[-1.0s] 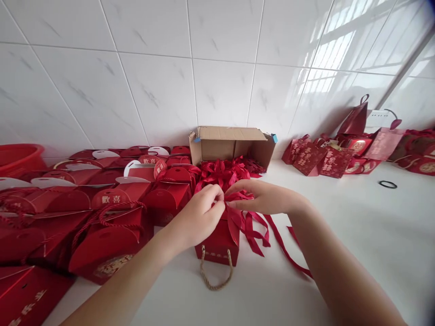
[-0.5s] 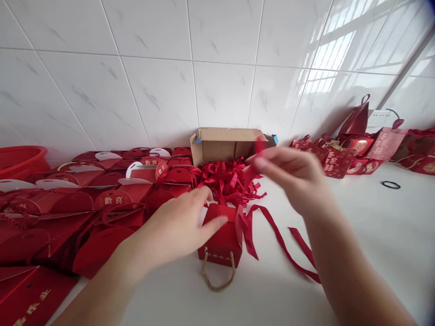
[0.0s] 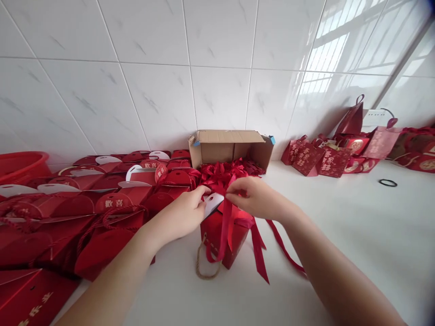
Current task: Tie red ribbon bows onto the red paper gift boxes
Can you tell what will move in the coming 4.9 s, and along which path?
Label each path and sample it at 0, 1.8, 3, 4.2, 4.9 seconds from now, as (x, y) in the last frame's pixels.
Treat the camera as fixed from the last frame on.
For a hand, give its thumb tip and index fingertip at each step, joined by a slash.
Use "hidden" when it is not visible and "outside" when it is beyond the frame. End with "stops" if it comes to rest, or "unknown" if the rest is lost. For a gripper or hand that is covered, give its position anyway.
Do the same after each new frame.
red gift box with rope handle: (224, 231) (232, 252) (236, 307) stops
red satin ribbon: (229, 217) hidden (231, 249) (216, 252) (231, 251)
right hand: (230, 196)/(233, 206) (242, 228)/(234, 213) (250, 252)/(253, 260) (261, 284)/(252, 267) (279, 240)/(277, 243)

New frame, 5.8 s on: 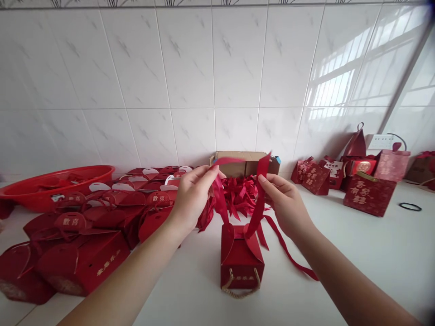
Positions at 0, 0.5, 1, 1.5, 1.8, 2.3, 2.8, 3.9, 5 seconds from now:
red gift box with rope handle: (241, 258) (241, 258) (241, 258) (241, 258) (241, 258) (242, 257) (244, 255) (246, 263) (247, 266)
red satin ribbon: (243, 234) (243, 229) (246, 227) (239, 208) (237, 233) (241, 237) (243, 240) (260, 229) (237, 235)
left hand: (219, 168)/(222, 180) (224, 159)/(234, 170) (252, 190)/(243, 200) (228, 177)/(236, 179) (182, 213)/(187, 208) (237, 241)/(231, 229) (239, 241)/(222, 224) (245, 225)/(242, 209) (235, 225)/(220, 245)
right hand: (259, 178)/(255, 185) (262, 167)/(254, 175) (250, 182)/(241, 185) (256, 194)/(243, 194) (307, 227)/(305, 232) (251, 260)/(242, 220) (256, 237)/(257, 228) (271, 231)/(272, 243) (248, 234)/(245, 236)

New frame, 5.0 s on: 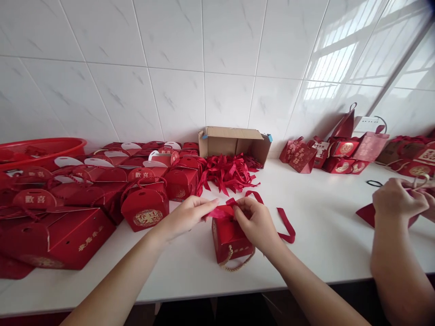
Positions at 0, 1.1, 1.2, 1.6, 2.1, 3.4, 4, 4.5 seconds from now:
red gift box with rope handle: (232, 237) (228, 242) (228, 242) (228, 242) (224, 246) stops
red satin ribbon: (224, 210) (225, 213) (224, 213) (227, 213) (234, 220) (214, 225) (212, 224) (210, 230)
left hand: (222, 201)/(207, 220) (223, 214)/(225, 213) (220, 214)/(225, 214) (223, 212)/(226, 212) (228, 218)/(228, 218) (215, 214)/(216, 217) (217, 218)/(211, 225) (219, 218)/(210, 226)
right hand: (235, 209)/(232, 211) (232, 211)/(229, 211) (230, 215)/(225, 212) (229, 213)/(229, 228) (234, 211)/(229, 223) (245, 225)/(221, 227) (243, 230)/(216, 223) (243, 232)/(214, 233)

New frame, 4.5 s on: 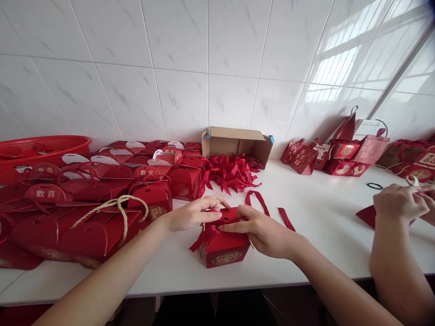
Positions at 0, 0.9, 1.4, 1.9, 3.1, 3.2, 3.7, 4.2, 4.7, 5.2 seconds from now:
red gift box with rope handle: (225, 241) (227, 243) (228, 242) (223, 234) (225, 239) (244, 215) (315, 172) stops
red satin ribbon: (214, 226) (226, 220) (230, 217) (228, 214) (222, 223) (242, 197) (318, 163) stops
red satin ribbon: (284, 216) (284, 216) (284, 216) (284, 216) (284, 216) (275, 213) (254, 205) (262, 226) (262, 238) (280, 240)
red gift box with rope handle: (109, 234) (109, 234) (109, 234) (109, 234) (109, 234) (109, 234) (109, 234) (109, 234) (109, 234) (118, 241)
left hand: (223, 214)/(214, 222) (236, 219)/(222, 224) (235, 212)/(219, 219) (229, 211)/(219, 218) (206, 196)/(210, 191) (205, 195)/(205, 188) (224, 217)/(224, 210) (218, 241)/(229, 242) (202, 256)/(215, 246) (118, 241)/(110, 230)
right hand: (246, 228)/(218, 229) (244, 209)/(244, 208) (245, 209)/(243, 214) (240, 207)/(243, 205) (240, 265)/(242, 196) (249, 229)/(262, 179) (260, 215)/(251, 202) (252, 248)/(224, 241) (217, 259)/(208, 253) (256, 238)/(251, 245)

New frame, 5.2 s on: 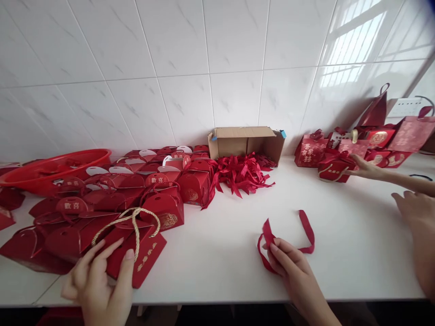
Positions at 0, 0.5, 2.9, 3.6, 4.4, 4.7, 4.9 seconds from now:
red satin ribbon: (299, 249) (291, 248) (271, 239) (231, 260) (211, 241) (238, 240) (239, 240)
red gift box with rope handle: (133, 249) (223, 251) (228, 262) (232, 262) (234, 260) stops
left hand: (132, 249)/(125, 238) (210, 264)/(226, 256) (202, 243)/(200, 234) (201, 244)/(204, 232) (166, 247)/(162, 255) (194, 232)/(197, 230) (216, 238)/(216, 243)
right hand: (271, 246)/(266, 252) (273, 244)/(280, 269) (288, 199)/(281, 216) (221, 235)/(230, 255) (251, 228)/(246, 220) (265, 234)/(259, 219) (260, 252)/(261, 244)

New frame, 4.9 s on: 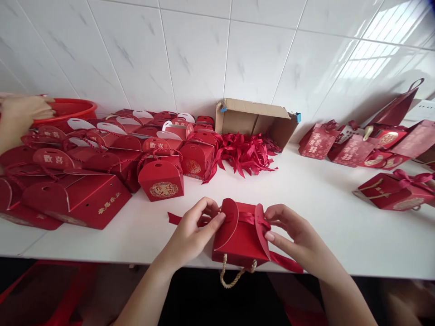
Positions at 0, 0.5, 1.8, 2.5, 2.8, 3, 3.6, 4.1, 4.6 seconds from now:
red satin ribbon: (245, 217) (239, 221) (244, 214) (291, 233) (289, 235) (289, 234) (304, 158) (276, 176) (283, 166)
red gift box with rope handle: (241, 234) (249, 239) stops
left hand: (223, 213)/(220, 217) (210, 216)/(201, 225) (181, 203)/(189, 194) (253, 114)/(279, 105) (270, 117)/(285, 104) (276, 105)/(282, 85) (315, 168)/(273, 96) (256, 153)/(264, 117) (251, 152)/(239, 105)
right hand: (268, 230)/(267, 222) (272, 219)/(269, 218) (307, 215)/(307, 211) (363, 130)/(351, 120) (384, 117)/(346, 118) (397, 115)/(343, 118) (316, 181)/(288, 177) (304, 178)/(277, 177) (325, 173)/(313, 158)

